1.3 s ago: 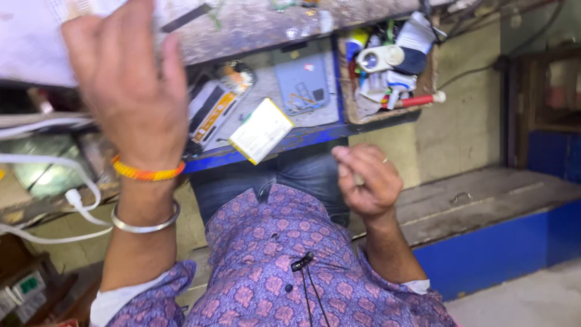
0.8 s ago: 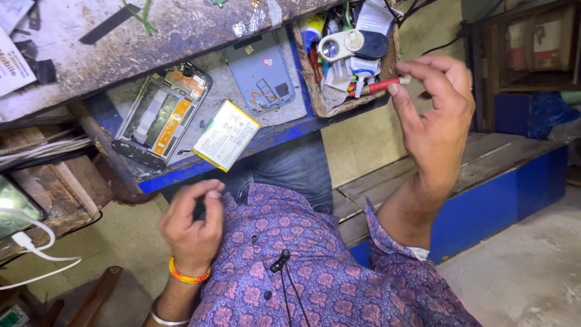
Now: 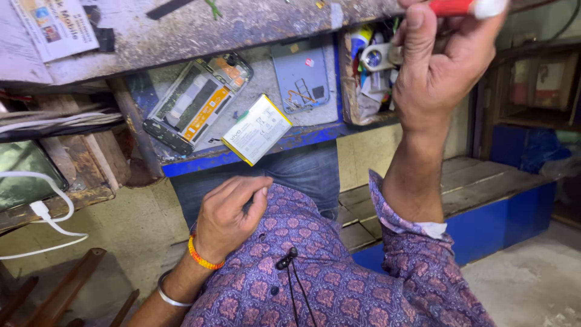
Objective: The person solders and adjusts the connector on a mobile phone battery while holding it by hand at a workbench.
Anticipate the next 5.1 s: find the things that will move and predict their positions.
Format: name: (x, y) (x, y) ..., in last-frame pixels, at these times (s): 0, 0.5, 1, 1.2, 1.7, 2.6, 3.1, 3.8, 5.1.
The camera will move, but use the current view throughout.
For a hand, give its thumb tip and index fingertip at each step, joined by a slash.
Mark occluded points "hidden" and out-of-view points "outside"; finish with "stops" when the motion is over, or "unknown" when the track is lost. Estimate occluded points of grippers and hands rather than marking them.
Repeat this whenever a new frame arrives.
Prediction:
red-handled precision screwdriver with white cap: (451, 6) (439, 10) (433, 7) (436, 3) (454, 5) (460, 12) (463, 11) (351, 152) (244, 165)
left hand: (264, 188)/(266, 181) (228, 165)/(227, 160) (227, 164)/(228, 159) (226, 164)/(225, 159) (226, 165)/(226, 161) (227, 174)/(225, 171) (228, 173)/(227, 170) (212, 164)/(208, 156) (210, 152)/(213, 145)
right hand: (421, 21)/outside outside outside outside outside/(437, 3) outside outside/(442, 6) (349, 150)/(362, 132) (241, 167)/(251, 155)

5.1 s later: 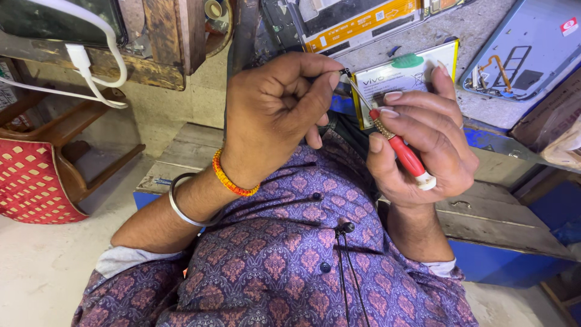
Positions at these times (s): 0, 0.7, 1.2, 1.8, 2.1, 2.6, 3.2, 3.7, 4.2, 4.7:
red-handled precision screwdriver with white cap: (396, 144) (395, 141) (397, 141) (395, 141) (398, 142) (393, 142) (381, 137) (381, 137) (385, 139) (395, 139)
right hand: (369, 131)/(386, 117) (367, 128)/(385, 113) (371, 129)/(387, 114) (369, 128)/(387, 114) (370, 128)/(387, 115) (364, 122)/(380, 120) (350, 137)/(358, 136) (351, 135)/(357, 134) (360, 129)/(365, 133) (369, 127)/(376, 132)

